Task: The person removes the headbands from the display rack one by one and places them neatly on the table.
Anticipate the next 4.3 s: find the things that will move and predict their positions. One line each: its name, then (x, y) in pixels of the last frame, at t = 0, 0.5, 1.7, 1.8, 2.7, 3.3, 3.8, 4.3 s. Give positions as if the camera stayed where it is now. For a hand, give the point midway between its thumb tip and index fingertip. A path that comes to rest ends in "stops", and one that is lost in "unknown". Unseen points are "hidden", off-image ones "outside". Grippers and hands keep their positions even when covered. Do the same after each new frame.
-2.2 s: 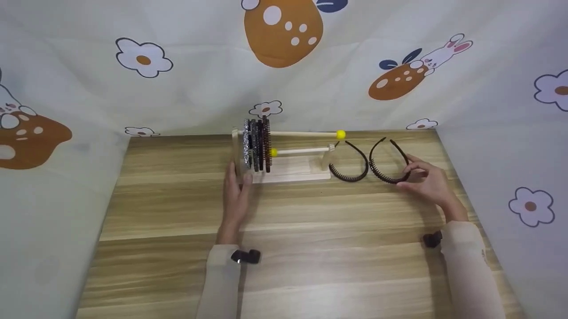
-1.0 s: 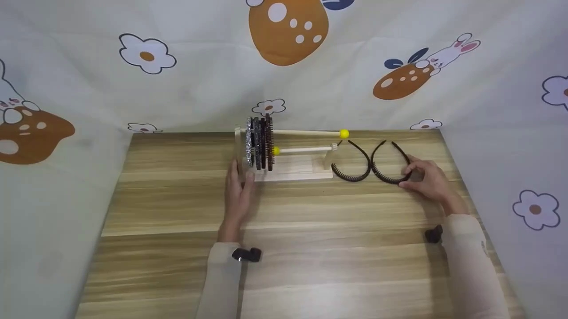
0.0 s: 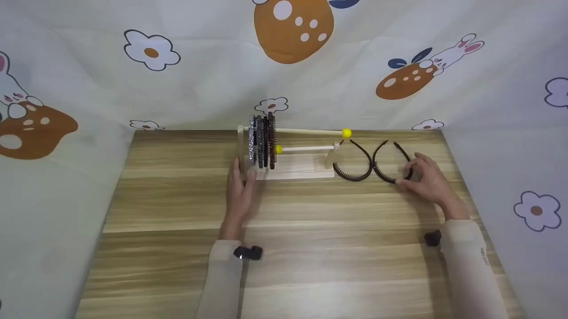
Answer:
right hand: (399, 179) (399, 164) (379, 151) (378, 152) (342, 155) (317, 153) (303, 152) (284, 154)

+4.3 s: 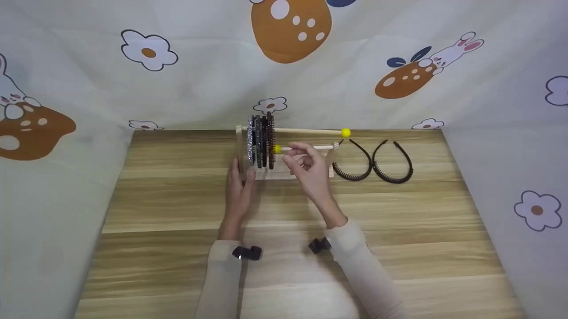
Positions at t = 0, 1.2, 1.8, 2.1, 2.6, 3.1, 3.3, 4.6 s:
dark red toothed headband: (271, 140) (271, 139) (276, 138) (280, 136) (286, 133) (295, 129) (300, 127) (327, 119)
right hand: (283, 154) (267, 154) (274, 151) (279, 148) (287, 143) (298, 139) (303, 138) (332, 131)

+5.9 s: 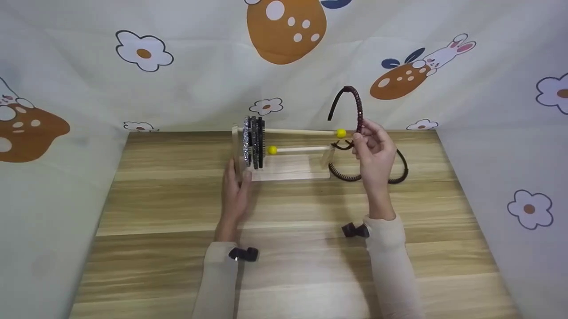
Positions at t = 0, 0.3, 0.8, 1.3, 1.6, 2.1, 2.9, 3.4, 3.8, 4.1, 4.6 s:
dark red toothed headband: (349, 117) (352, 119) (358, 126) (370, 134) (371, 136) (378, 149) (396, 153) (415, 157) (428, 162) (434, 165) (435, 169)
right hand: (354, 129) (358, 131) (360, 142) (370, 152) (375, 155) (381, 165) (400, 177) (418, 182) (433, 187) (440, 189) (440, 192)

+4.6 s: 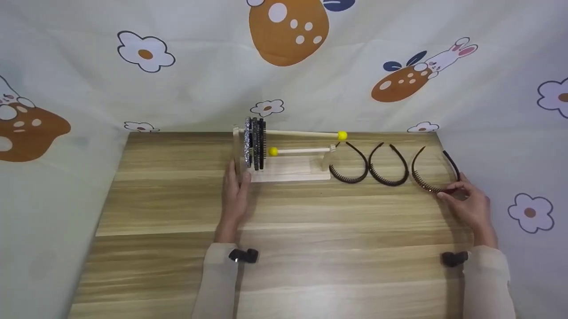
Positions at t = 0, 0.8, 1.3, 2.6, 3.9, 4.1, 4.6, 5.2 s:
right hand: (441, 195) (436, 192) (434, 190) (408, 174) (345, 171) (332, 172) (309, 168) (285, 164)

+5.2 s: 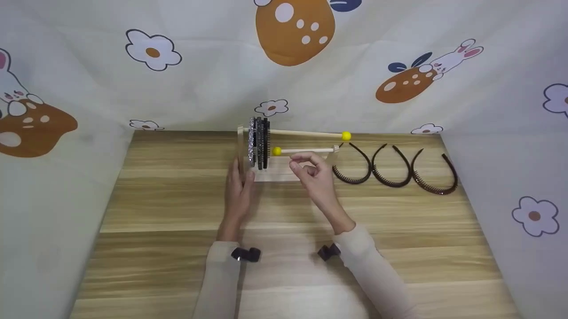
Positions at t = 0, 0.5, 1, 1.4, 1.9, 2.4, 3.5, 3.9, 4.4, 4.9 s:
black toothed headband: (265, 143) (265, 143) (265, 143) (265, 142) (267, 142) (271, 142) (285, 137) (289, 135) (297, 131) (305, 126)
right hand: (288, 164) (269, 158) (262, 154) (260, 157) (261, 157) (266, 154) (281, 149) (286, 146) (292, 142) (300, 138)

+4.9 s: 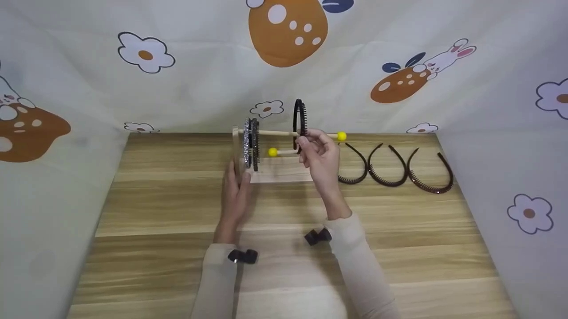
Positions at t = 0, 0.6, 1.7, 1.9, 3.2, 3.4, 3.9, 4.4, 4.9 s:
black toothed headband: (300, 127) (307, 124) (327, 120) (331, 120) (353, 122) (356, 124) (366, 130) (372, 143) (374, 155)
right hand: (295, 139) (303, 137) (323, 133) (327, 133) (349, 134) (351, 136) (359, 144) (366, 157) (373, 172)

